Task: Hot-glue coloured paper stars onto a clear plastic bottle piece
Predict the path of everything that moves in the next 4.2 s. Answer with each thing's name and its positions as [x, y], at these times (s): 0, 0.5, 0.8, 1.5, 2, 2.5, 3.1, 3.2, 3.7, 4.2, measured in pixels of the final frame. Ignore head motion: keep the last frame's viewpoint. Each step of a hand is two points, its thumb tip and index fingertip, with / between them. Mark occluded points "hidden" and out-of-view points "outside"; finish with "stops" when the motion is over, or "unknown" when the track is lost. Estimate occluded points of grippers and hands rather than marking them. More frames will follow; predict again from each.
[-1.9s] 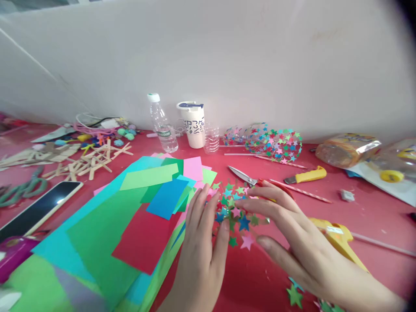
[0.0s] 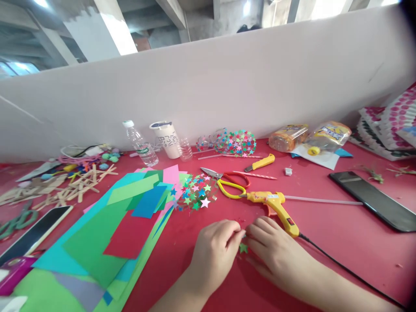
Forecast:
yellow hot glue gun: [272, 202] [272, 202] [272, 202] [272, 202] [267, 191] [278, 215] [274, 217] stops
light green paper star: [243, 248] [253, 232] [253, 233] [241, 224] [233, 218] [231, 215] stops
left hand: [237, 230]/[238, 240] [243, 233]/[242, 232] [252, 235]/[253, 248] [240, 225]/[240, 237] [232, 220]/[233, 228] stops
right hand: [250, 251]/[250, 254] [261, 228]/[260, 237] [262, 230]/[263, 240] [276, 210]/[291, 219] [281, 202]/[275, 210] [267, 223]/[270, 229] [265, 222]/[281, 241] [265, 222]/[282, 242] [264, 222]/[284, 241] [264, 221]/[281, 243]

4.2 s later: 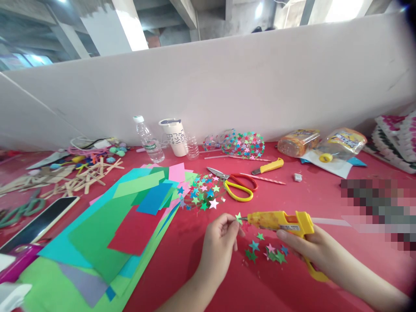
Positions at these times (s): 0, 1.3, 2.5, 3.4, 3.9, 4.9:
yellow hot glue gun: [285, 223] [263, 207] stops
clear plastic bottle piece with paper stars: [202, 192] [202, 192] [208, 191] [217, 205] stops
light green paper star: [239, 218] [248, 229] hidden [236, 235] stops
left hand: [240, 221]/[240, 231] [243, 232]/[243, 241] [222, 203]/[221, 202] [226, 228]/[235, 230] [227, 231]/[235, 233] [230, 233]/[238, 231]
right hand: [275, 227]/[293, 251] [275, 232]/[273, 235] [245, 212]/[241, 216] [250, 240]/[244, 244] [251, 238]/[242, 241] [246, 231]/[242, 239]

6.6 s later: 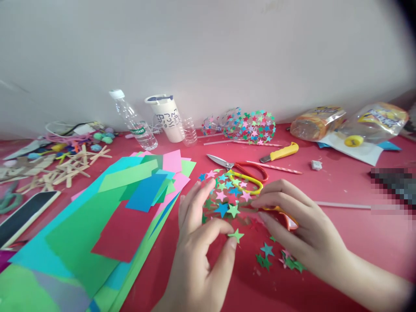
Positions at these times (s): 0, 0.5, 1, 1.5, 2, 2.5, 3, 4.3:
light green paper star: [237, 236] [230, 232] [231, 230] [228, 230] [225, 226] [226, 230] stops
light blue paper star: [267, 250] [267, 250] [267, 250] [267, 250] [267, 250] [267, 250] [267, 250] [287, 266]
left hand: [226, 233]/[233, 241] [222, 230]/[228, 240] [221, 229]/[228, 236] [216, 229]/[221, 207] [224, 227]/[224, 192] [214, 226]/[232, 197] [198, 240]/[196, 206] [297, 276]/[293, 286]
right hand: [267, 214]/[253, 209] [263, 204]/[251, 198] [255, 215]/[243, 198] [256, 212]/[245, 194] [257, 215]/[244, 193] [285, 214]/[272, 208] [276, 251]/[279, 267] [302, 265]/[304, 282]

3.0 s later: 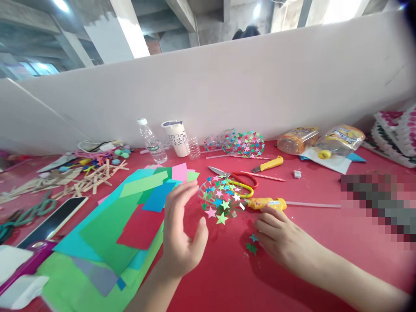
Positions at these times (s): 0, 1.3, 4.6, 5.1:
yellow hot glue gun: [269, 205] [269, 205] [299, 212] [278, 207]
light blue paper star: [254, 238] [268, 247] [249, 228] [258, 233]
left hand: [202, 219]/[201, 192] [270, 247]/[269, 256] [248, 227]/[250, 237] [253, 235]/[256, 248]
right hand: [260, 236]/[264, 250] [275, 241]/[275, 251] [294, 227]/[291, 225] [283, 212]/[304, 228]

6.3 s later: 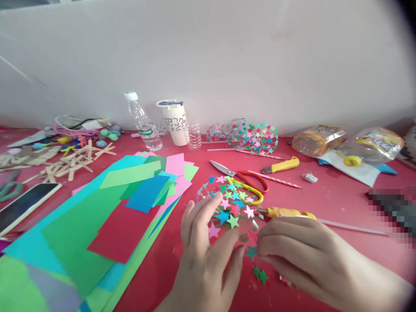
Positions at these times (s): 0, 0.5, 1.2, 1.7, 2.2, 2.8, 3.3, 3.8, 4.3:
light green paper star: [233, 221] [235, 227] [234, 231] [231, 229] [229, 229] [227, 230] [227, 227] [228, 215] [222, 232]
light blue paper star: [252, 252] [249, 247] [248, 252] [244, 251] [240, 251] [240, 249] [240, 248] [240, 241] [238, 233]
left hand: [230, 241]/[245, 235] [234, 248]/[247, 240] [234, 248]/[247, 249] [230, 243]/[248, 243] [229, 246]/[245, 250] [228, 246]/[243, 249] [227, 245]/[242, 248] [230, 241]/[244, 233] [229, 234]/[232, 207]
right hand: [270, 253]/[261, 263] [265, 244]/[255, 253] [259, 245]/[257, 253] [254, 246]/[252, 255] [253, 246]/[248, 255] [249, 248]/[243, 251] [250, 247]/[244, 252] [254, 240]/[243, 241] [264, 225]/[250, 211]

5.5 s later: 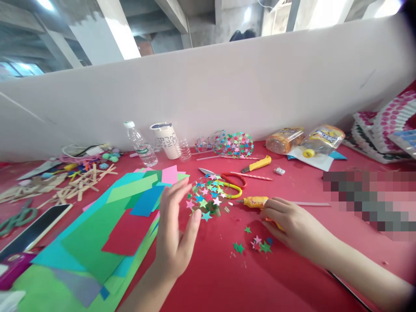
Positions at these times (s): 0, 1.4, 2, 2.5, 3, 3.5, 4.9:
yellow hot glue gun: [263, 204] [263, 204] [263, 204] [263, 204] [272, 212] [284, 225] hidden
red paper star: hidden hidden [243, 237] [241, 236] [235, 234] [219, 220] [220, 219]
left hand: [195, 209]/[193, 186] [240, 237]/[237, 254] [245, 239]/[244, 246] [240, 237]/[238, 245] [234, 235]/[233, 247] [219, 221]/[218, 234] [220, 222]/[219, 238]
right hand: [266, 219]/[261, 223] [245, 222]/[247, 227] [255, 246]/[247, 240] [266, 220]/[277, 233] unknown

